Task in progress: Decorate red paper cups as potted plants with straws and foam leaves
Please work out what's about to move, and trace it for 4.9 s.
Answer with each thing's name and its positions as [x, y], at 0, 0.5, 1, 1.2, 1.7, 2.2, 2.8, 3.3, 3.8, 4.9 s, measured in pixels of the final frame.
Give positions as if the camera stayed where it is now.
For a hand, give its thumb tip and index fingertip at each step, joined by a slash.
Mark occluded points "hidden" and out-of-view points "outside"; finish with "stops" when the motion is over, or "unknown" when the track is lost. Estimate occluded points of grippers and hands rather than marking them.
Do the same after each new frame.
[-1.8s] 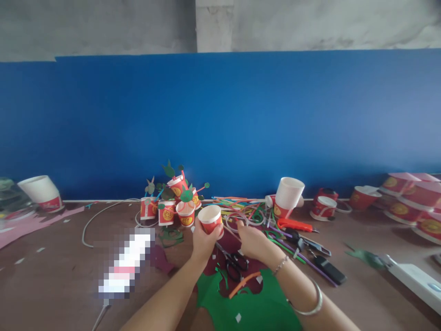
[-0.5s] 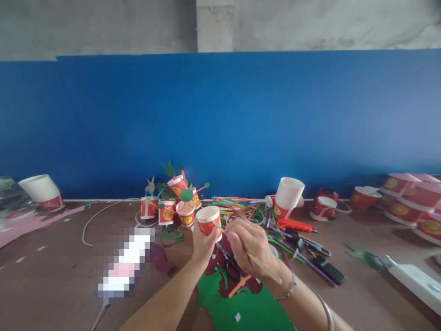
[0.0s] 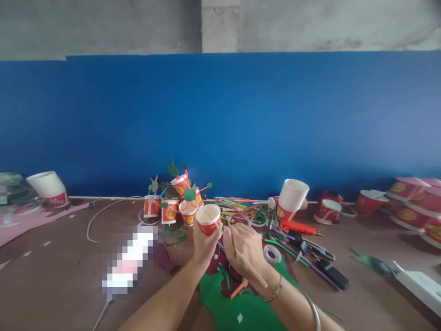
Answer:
wooden stick: [241, 257] [239, 257] [239, 257] [239, 257] [239, 258] [241, 256] [247, 259] [248, 259] [266, 221] [257, 258]
right hand: [227, 228]/[228, 244] [225, 228]/[228, 246] [225, 229]/[227, 245] [225, 229]/[227, 245] [225, 229]/[227, 244] [226, 227]/[225, 243] [226, 225]/[226, 241] [226, 225]/[226, 240] [238, 215]/[250, 232] [237, 270]/[226, 256]

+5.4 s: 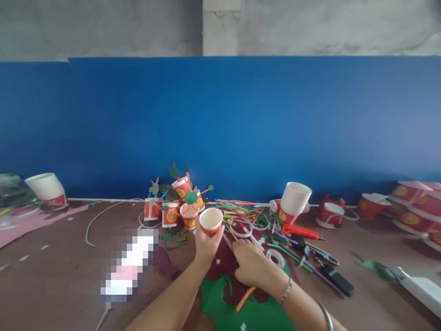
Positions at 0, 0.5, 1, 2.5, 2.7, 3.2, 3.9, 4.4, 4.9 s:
red paper cup: [211, 222] [210, 221] [221, 227] [226, 232] [229, 237] [226, 229] [211, 221] [216, 222] [211, 222]
wooden stick: [229, 243] [229, 243] [229, 243] [229, 243] [229, 243] [229, 243] [253, 260] [251, 239] [266, 267]
black-handled scissors: [238, 260] [243, 258] [243, 236] [250, 243] [249, 244] [254, 239] [239, 277] stops
left hand: [222, 224]/[207, 213] [221, 223]/[208, 213] [229, 231]/[219, 216] [234, 239]/[231, 220] [234, 243]/[227, 219] [228, 233]/[223, 216] [221, 224]/[209, 214] [225, 226]/[214, 216] [218, 224]/[212, 216]
right hand: [244, 267]/[236, 253] [249, 256]/[241, 254] [244, 238]/[231, 224] [235, 231]/[226, 226] [233, 233]/[226, 229] [238, 231]/[231, 227] [240, 248]/[237, 249] [244, 226]/[241, 234] [253, 258]/[259, 267]

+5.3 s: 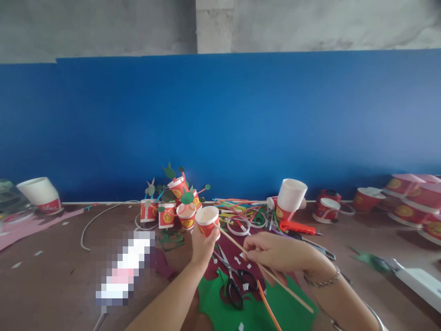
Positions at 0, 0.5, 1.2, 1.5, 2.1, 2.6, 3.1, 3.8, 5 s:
red paper cup: [208, 222] [220, 227] [221, 227] [222, 229] [224, 230] [236, 243] [238, 240] [238, 244] [235, 240]
wooden stick: [261, 265] [261, 257] [261, 256] [261, 257] [246, 254] [236, 241] [238, 238] [250, 215] [239, 225]
left hand: [216, 225]/[211, 217] [227, 234]/[217, 221] [228, 235]/[218, 220] [229, 237]/[219, 223] [229, 238]/[221, 223] [245, 258]/[235, 230] [248, 262]/[236, 228] [244, 260]/[239, 233] [244, 260]/[236, 232]
right hand: [249, 256]/[253, 263] [245, 244]/[250, 256] [247, 246]/[250, 258] [244, 247]/[250, 259] [241, 253]/[261, 274] [243, 227]/[259, 254] [235, 216]/[236, 223] [252, 200]/[253, 211] [241, 210]/[246, 219]

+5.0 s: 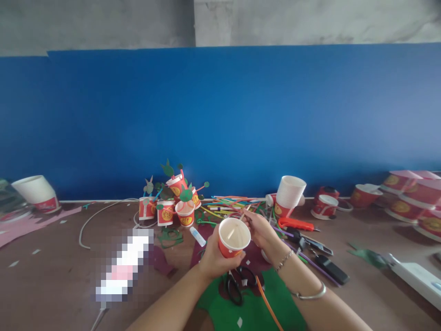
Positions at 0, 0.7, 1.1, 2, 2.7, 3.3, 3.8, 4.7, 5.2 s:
red paper cup: [234, 237] [234, 238] [231, 236] [219, 220] [224, 227] [234, 239] [232, 236] [215, 228] [217, 229]
wooden stick: [238, 222] [237, 229] [231, 238] [225, 227] [225, 228] [237, 254] [229, 249] [235, 216] [238, 214]
left hand: [243, 256]/[235, 229] [243, 257]/[237, 230] [244, 255]/[236, 226] [228, 230]/[214, 212] [236, 239]/[229, 224] [245, 259]/[233, 226] [241, 250]/[234, 228] [228, 234]/[223, 224] [231, 237]/[226, 225]
right hand: [240, 207]/[245, 216] [237, 211]/[240, 220] [237, 208]/[236, 218] [238, 217]/[235, 210] [233, 272]/[224, 266] [236, 212]/[239, 225] [232, 213]/[233, 219] [245, 203]/[247, 217] [244, 202]/[247, 216]

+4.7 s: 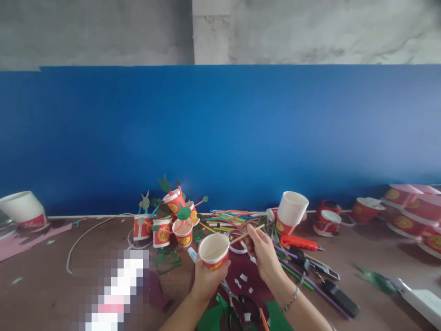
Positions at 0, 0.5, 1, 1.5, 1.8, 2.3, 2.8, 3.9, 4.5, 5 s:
red paper cup: [214, 251] [217, 253] [218, 259] [221, 253] [221, 255] [211, 246] [209, 242] stops
wooden stick: [236, 241] [239, 239] [250, 236] [286, 230] [284, 225] [258, 281] [301, 293] stops
black-handled scissors: [234, 304] [234, 304] [234, 304] [234, 304] [234, 304] [234, 304] [231, 302] [224, 279] [227, 273] [227, 274]
left hand: [228, 259]/[223, 247] [231, 263]/[226, 247] [231, 267]/[223, 248] [228, 262]/[213, 236] [228, 262]/[215, 237] [223, 252]/[215, 240] [205, 235]/[214, 239] [205, 236]/[217, 244] stops
right hand: [246, 224]/[248, 239] [245, 223]/[249, 238] [258, 216]/[262, 232] [303, 206]/[291, 203] [277, 216]/[265, 212] [252, 254]/[242, 254] [248, 304]/[231, 283] [239, 287]/[221, 257] [240, 287]/[223, 263] [240, 287]/[223, 259]

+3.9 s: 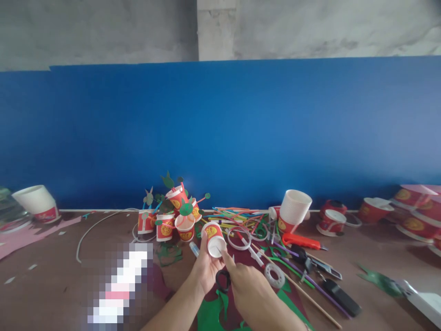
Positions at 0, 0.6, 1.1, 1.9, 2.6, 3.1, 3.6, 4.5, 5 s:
red paper cup: [214, 239] [213, 238] [214, 238] [210, 235] [209, 236] [209, 236] [209, 236] [206, 234] [206, 233]
black-handled scissors: [225, 273] [227, 268] [227, 269] [236, 255] [236, 254] [237, 256] [237, 257] [232, 254] [236, 253]
left hand: [207, 232]/[218, 239] [207, 230]/[218, 236] [206, 230]/[218, 236] [207, 230]/[213, 234] [205, 230]/[212, 233] [206, 230]/[213, 233] [205, 231]/[213, 233] [203, 229]/[209, 229] [202, 229]/[208, 231]
right hand: [239, 281]/[222, 252] [239, 281]/[224, 258] [240, 281]/[224, 254] [232, 260]/[222, 277] [231, 260]/[217, 258] [229, 258]/[215, 255] [228, 257]/[217, 261] [226, 261]/[216, 248] [225, 249]/[215, 246]

